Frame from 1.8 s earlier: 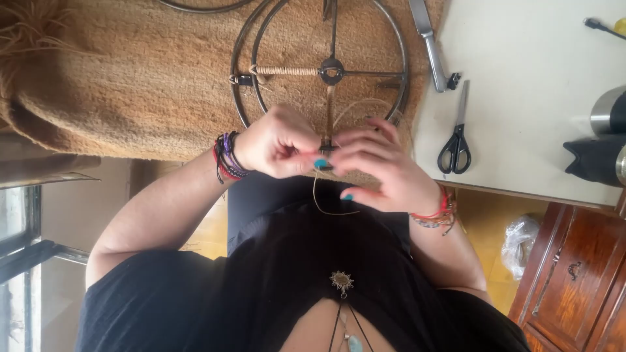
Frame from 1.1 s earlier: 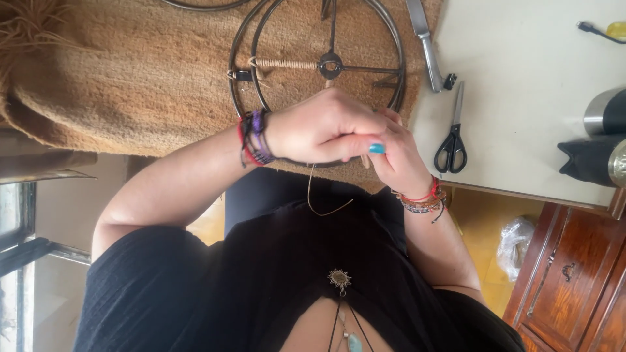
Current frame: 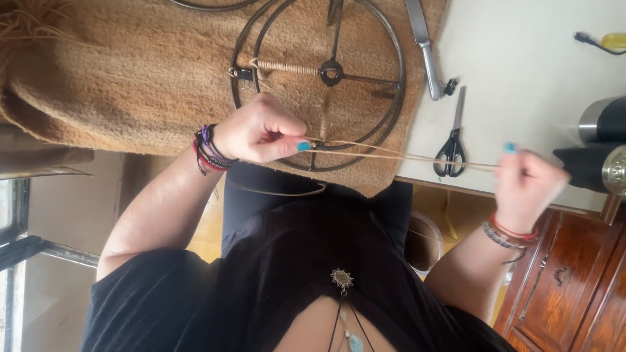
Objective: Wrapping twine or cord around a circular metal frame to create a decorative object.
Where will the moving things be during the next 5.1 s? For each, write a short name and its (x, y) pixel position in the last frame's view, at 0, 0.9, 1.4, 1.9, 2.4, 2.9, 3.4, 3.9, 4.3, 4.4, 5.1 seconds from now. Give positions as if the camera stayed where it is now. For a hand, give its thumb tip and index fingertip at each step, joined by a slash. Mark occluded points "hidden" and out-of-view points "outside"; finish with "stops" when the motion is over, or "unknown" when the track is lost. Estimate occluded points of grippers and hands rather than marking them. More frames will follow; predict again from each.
long tan twine strand: (391, 157) (319, 153) (295, 182) (317, 195) (352, 235) (379, 135) (355, 202) (340, 221) (312, 223) (310, 221) (334, 234)
left hand: (306, 148)/(271, 147) (311, 142)/(271, 153) (312, 141)/(268, 148) (300, 130)/(266, 143) (287, 145)/(278, 157) (291, 132)/(279, 149) (295, 139)/(289, 138) (288, 121)/(310, 131) (299, 147)/(308, 138) (298, 135)/(313, 139) (354, 148)/(343, 141)
right hand: (519, 151)/(504, 173) (352, 96)/(353, 79) (348, 102)/(354, 119) (453, 173)/(458, 184) (397, 174)/(428, 171) (383, 149)/(387, 156) (402, 176)/(409, 187) (388, 144)/(400, 124) (333, 143)/(327, 133) (325, 147)/(322, 139) (379, 139)/(365, 134)

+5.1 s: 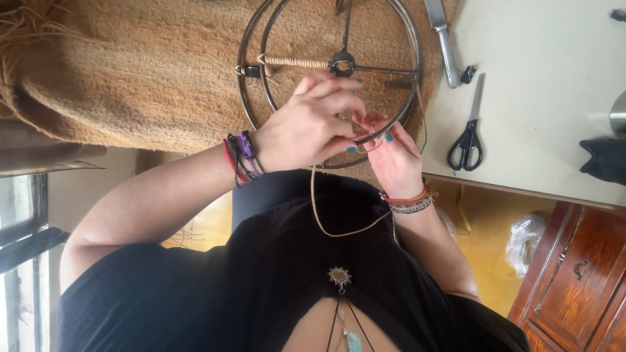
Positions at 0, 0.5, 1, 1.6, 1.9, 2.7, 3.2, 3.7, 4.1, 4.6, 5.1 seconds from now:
long tan twine strand: (337, 235) (330, 221) (402, 164) (427, 155) (346, 138) (376, 147) (350, 215) (387, 158) (363, 165) (342, 201) (339, 193)
left hand: (358, 147)/(347, 140) (332, 164)/(312, 167) (311, 148)/(276, 146) (316, 151)/(275, 154) (317, 152)/(274, 154) (301, 143)/(263, 152) (287, 178)/(249, 178) (299, 143)/(297, 144) (291, 142)/(303, 134) (294, 161)/(299, 133) (308, 162)/(305, 134)
right hand: (385, 136)/(370, 131) (360, 181)/(360, 153) (565, 169)/(544, 198) (352, 163)/(356, 159) (378, 141)/(371, 140) (450, 175)/(443, 180) (480, 189)/(470, 181) (490, 206)/(480, 200) (397, 205)/(395, 204) (344, 142)/(334, 137) (340, 138)/(336, 140)

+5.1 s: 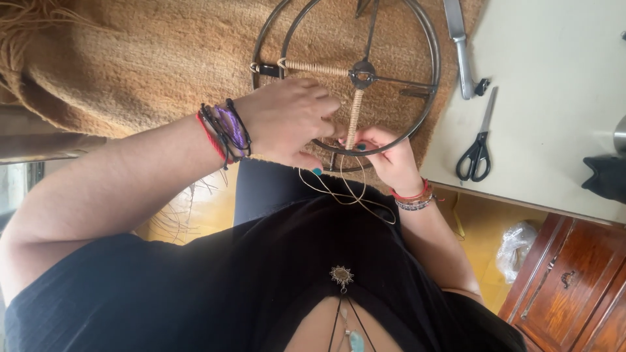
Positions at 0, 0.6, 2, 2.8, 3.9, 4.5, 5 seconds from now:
long tan twine strand: (352, 198) (352, 195) (395, 228) (393, 225) (330, 198) (359, 156) (390, 229)
left hand: (324, 167)/(321, 137) (384, 149)/(369, 145) (332, 183)/(334, 173) (336, 170)/(333, 171) (325, 124)/(323, 124) (295, 116)/(303, 111) (345, 160)/(367, 160)
right hand: (355, 143)/(350, 145) (408, 134)/(396, 136) (471, 211)/(488, 199) (501, 179)/(489, 179) (377, 150)/(367, 142) (391, 153)/(378, 172) (484, 267)/(459, 272)

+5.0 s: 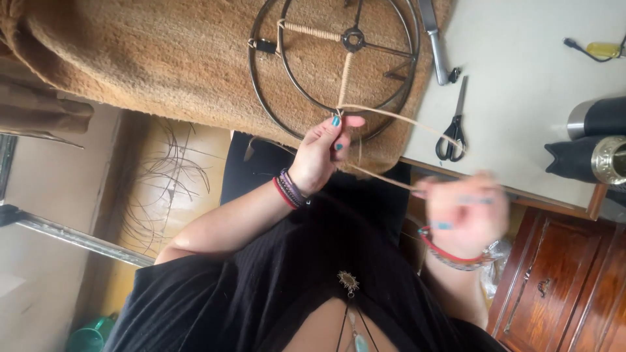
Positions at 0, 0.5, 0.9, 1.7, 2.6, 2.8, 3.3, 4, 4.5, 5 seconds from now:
long tan twine strand: (381, 178) (372, 147) (349, 197) (373, 132) (347, 179) (356, 157) (361, 185) (411, 181) (405, 192) (404, 188)
left hand: (337, 121)/(358, 122) (344, 137)/(346, 133) (337, 135)/(349, 156) (335, 143)/(344, 147) (343, 137)/(348, 139) (342, 138)/(350, 144) (343, 165)/(349, 176) (397, 167)/(408, 178) (404, 170)/(413, 182) (404, 167)/(413, 179)
right hand: (472, 193)/(449, 202) (381, 178)/(391, 139) (368, 162)/(367, 164) (434, 98)/(418, 102) (372, 151)/(389, 127) (377, 168)/(372, 171) (418, 208)/(417, 200) (428, 192)/(427, 182) (458, 190)/(433, 181) (448, 207)/(431, 198)

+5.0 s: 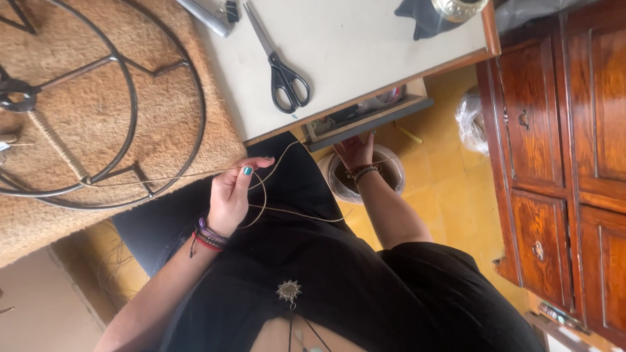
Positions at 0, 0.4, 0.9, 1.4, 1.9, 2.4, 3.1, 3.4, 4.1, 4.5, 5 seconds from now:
black binder clip: hidden hidden hidden hidden (399, 115) hidden hidden hidden hidden hidden (250, 96)
black binder clip: hidden hidden hidden hidden hidden hidden (373, 123) hidden hidden hidden (251, 63)
right hand: (371, 127)/(350, 131) (339, 148)/(347, 126) (349, 155)/(351, 147) (384, 111)/(381, 104) (402, 119)/(404, 114) (336, 128)/(335, 118) (380, 110)/(374, 115) (345, 121)/(343, 118) (347, 126)/(346, 119) (258, 115)/(267, 112) (336, 142)/(329, 141)

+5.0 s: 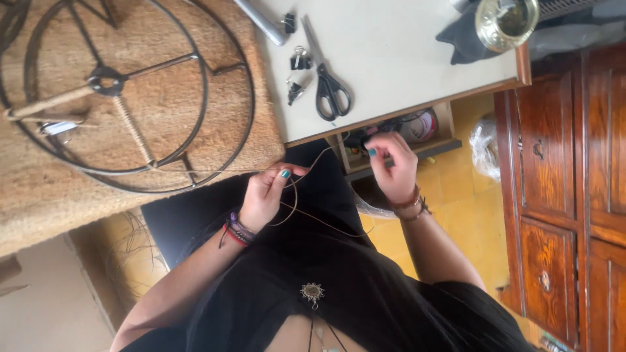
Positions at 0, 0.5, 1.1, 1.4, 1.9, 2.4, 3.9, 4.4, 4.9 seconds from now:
long tan twine strand: (294, 186) (303, 181) (304, 183) (305, 194) (266, 222) (256, 190) (223, 224) (177, 171) (161, 228)
wooden desk drawer with gray front: (401, 134) (401, 134) (400, 120) (394, 125) (383, 135) (368, 148) stops
left hand: (288, 167)/(304, 172) (291, 164)/(308, 172) (291, 163)/(308, 171) (301, 175)/(312, 179) (248, 186)/(250, 184) (175, 141)/(196, 137) (184, 183)/(181, 159) (156, 175)/(165, 170) (48, 255)/(64, 250)
right hand: (372, 148)/(365, 147) (429, 176)/(409, 166) (398, 131)/(382, 126) (327, 164)/(317, 154) (235, 167)/(237, 170) (197, 107)/(208, 119) (228, 128)/(219, 131) (202, 150)/(204, 138) (206, 159)/(189, 157)

